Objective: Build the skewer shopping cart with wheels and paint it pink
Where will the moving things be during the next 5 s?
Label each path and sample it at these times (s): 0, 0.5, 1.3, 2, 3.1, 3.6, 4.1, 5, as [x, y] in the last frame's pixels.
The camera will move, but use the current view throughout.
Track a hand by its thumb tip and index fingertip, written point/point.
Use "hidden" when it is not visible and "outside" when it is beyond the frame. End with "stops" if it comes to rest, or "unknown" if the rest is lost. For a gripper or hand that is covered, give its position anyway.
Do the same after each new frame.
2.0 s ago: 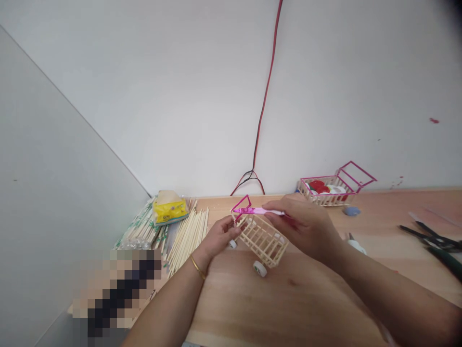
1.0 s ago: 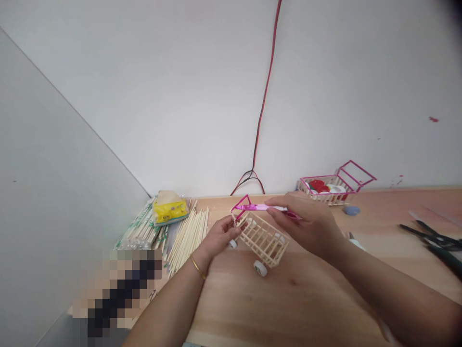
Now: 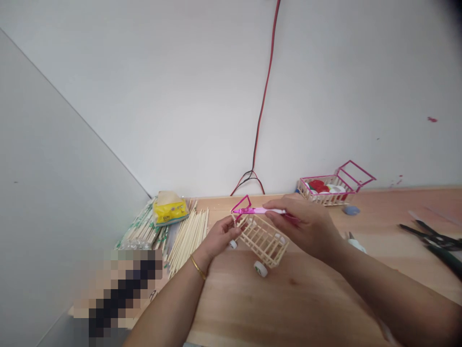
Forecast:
pink and white paint pen: [261, 210] [259, 214] [298, 201] [304, 186] [262, 207] [265, 206] [276, 195] [263, 214]
right hand: [268, 213]/[263, 211] [267, 215]/[261, 214] [296, 201]/[298, 206] [303, 178]/[309, 187] [269, 210]/[265, 207] [272, 208]/[269, 205] [282, 194]/[280, 192] [268, 218]/[265, 215]

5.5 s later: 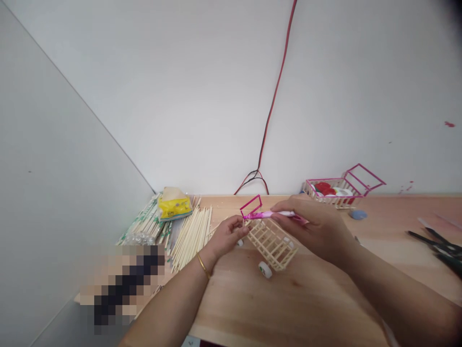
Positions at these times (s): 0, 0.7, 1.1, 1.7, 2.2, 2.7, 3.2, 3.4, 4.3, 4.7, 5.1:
wooden skewer cart with pink handle and white wheels: [269, 242] [269, 241] [269, 241] [268, 241] [268, 241] [267, 241] [268, 241] [268, 241] [268, 239] [263, 235] [261, 234]
pink and white paint pen: [269, 214] [270, 209] [270, 211] [270, 211] [269, 209] [268, 210] [268, 213] [269, 213] [270, 207] [278, 199] [281, 197]
left hand: [249, 230]/[252, 222] [249, 229]/[252, 224] [249, 228]/[253, 222] [249, 228]/[253, 223] [249, 228]/[253, 222] [249, 228]/[253, 223] [249, 228]/[253, 220] [249, 228]/[253, 220] [248, 228]/[252, 221] [245, 225]/[248, 219] [245, 238]/[245, 209]
right hand: [276, 214]/[274, 213] [278, 208]/[274, 207] [277, 209]/[274, 210] [278, 208]/[274, 209] [276, 211]/[273, 209] [276, 212]/[273, 210] [274, 214]/[271, 214] [276, 215]/[273, 216] [276, 209]/[273, 206] [284, 199]/[281, 197] [289, 196]/[286, 196]

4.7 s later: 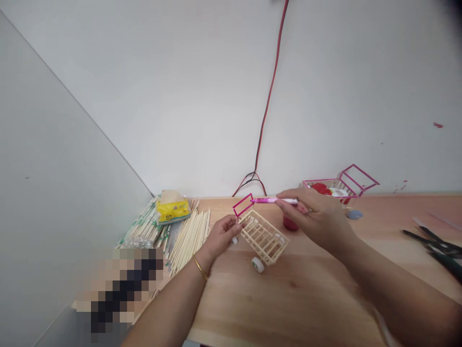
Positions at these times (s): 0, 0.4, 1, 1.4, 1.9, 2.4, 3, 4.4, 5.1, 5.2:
wooden skewer cart with pink handle and white wheels: [261, 236] [259, 236] [262, 242] [261, 241] [249, 218] [250, 216] [244, 214] stops
pink and white paint pen: [274, 200] [277, 198] [284, 194] [286, 192] [284, 192] [280, 192] [289, 191] [290, 202] [292, 195] [292, 196]
left hand: [242, 226]/[246, 221] [243, 240]/[242, 211] [248, 250]/[249, 211] [247, 253]/[250, 221] [245, 231]/[234, 208] [249, 239]/[235, 207] [246, 231]/[233, 205] [231, 223]/[229, 202] [231, 227]/[234, 205] [231, 227]/[233, 205]
right hand: [280, 200]/[277, 199] [285, 198]/[282, 197] [291, 191]/[290, 191] [295, 187]/[294, 189] [293, 188]/[292, 189] [287, 197]/[288, 191] [296, 189]/[295, 186] [295, 199]/[294, 199] [296, 194]/[295, 192] [297, 196]/[296, 194]

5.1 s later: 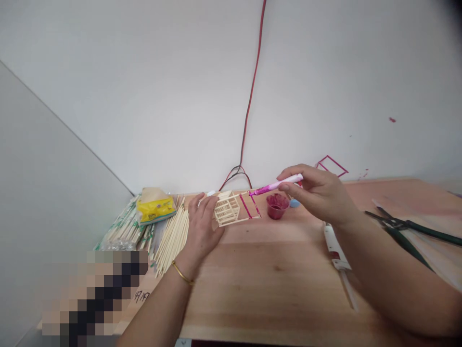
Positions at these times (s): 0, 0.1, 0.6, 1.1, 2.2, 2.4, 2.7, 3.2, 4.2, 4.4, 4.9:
wooden skewer cart with pink handle and white wheels: [230, 208] [230, 208] [225, 205] [222, 202] [225, 207] [224, 207] [227, 209] [232, 212] [235, 215] [234, 215] [230, 209]
pink and white paint pen: [276, 185] [276, 186] [278, 196] [278, 192] [263, 193] [258, 196] [266, 190] [268, 190] [273, 185] [270, 189] [269, 190]
left hand: [218, 221]/[220, 199] [218, 221]/[219, 199] [218, 217]/[214, 197] [221, 215]/[211, 196] [227, 221]/[212, 202] [226, 220]/[211, 202] [228, 221]/[214, 201] [231, 222]/[221, 201] [231, 228]/[224, 203] [232, 227]/[224, 202] [228, 222]/[215, 199]
right hand: [280, 184]/[279, 182] [280, 186]/[279, 184] [281, 195]/[280, 194] [283, 195]/[279, 191] [269, 202]/[265, 202] [266, 203]/[262, 205] [271, 197]/[269, 195] [273, 198]/[273, 192] [280, 194]/[280, 187] [278, 196]/[277, 189] [274, 197]/[274, 193]

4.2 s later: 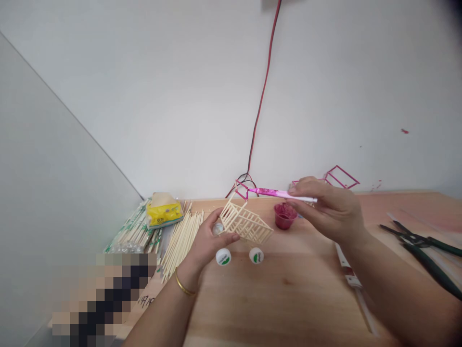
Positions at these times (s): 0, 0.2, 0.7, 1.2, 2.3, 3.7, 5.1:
wooden skewer cart with pink handle and white wheels: [243, 223] [243, 223] [238, 216] [232, 213] [223, 210] [223, 211] [230, 213]
pink and white paint pen: [283, 195] [280, 198] [279, 199] [276, 199] [265, 205] [265, 207] [272, 200]
left hand: [240, 236]/[232, 210] [240, 235]/[232, 210] [236, 229]/[223, 206] [234, 227]/[219, 207] [223, 219]/[209, 204] [221, 220]/[210, 205] [223, 226]/[223, 207]
right hand: [290, 203]/[290, 197] [287, 206]/[287, 199] [284, 206]/[284, 202] [280, 206]/[279, 204] [269, 211]/[268, 214] [268, 212]/[269, 216] [275, 203]/[271, 204]

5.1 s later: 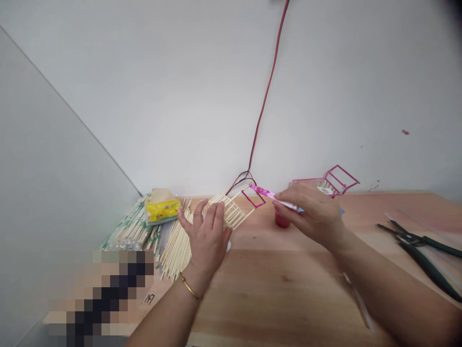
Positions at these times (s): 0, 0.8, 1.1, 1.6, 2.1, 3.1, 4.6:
wooden skewer cart with pink handle and white wheels: [231, 210] [233, 211] [230, 210] [226, 209] [223, 207] [243, 228] [250, 236]
pink and white paint pen: [276, 198] [277, 201] [279, 204] [279, 203] [290, 195] [315, 195] [264, 194]
left hand: [223, 223]/[224, 204] [224, 222]/[228, 205] [223, 221]/[224, 204] [219, 220]/[217, 201] [224, 217]/[210, 202] [243, 247]/[221, 218] [244, 253]/[243, 232]
right hand: [278, 201]/[275, 201] [280, 203]/[277, 205] [281, 205]/[279, 209] [281, 206]/[277, 209] [292, 201]/[294, 201] [321, 194]/[320, 195] [276, 197]/[272, 192]

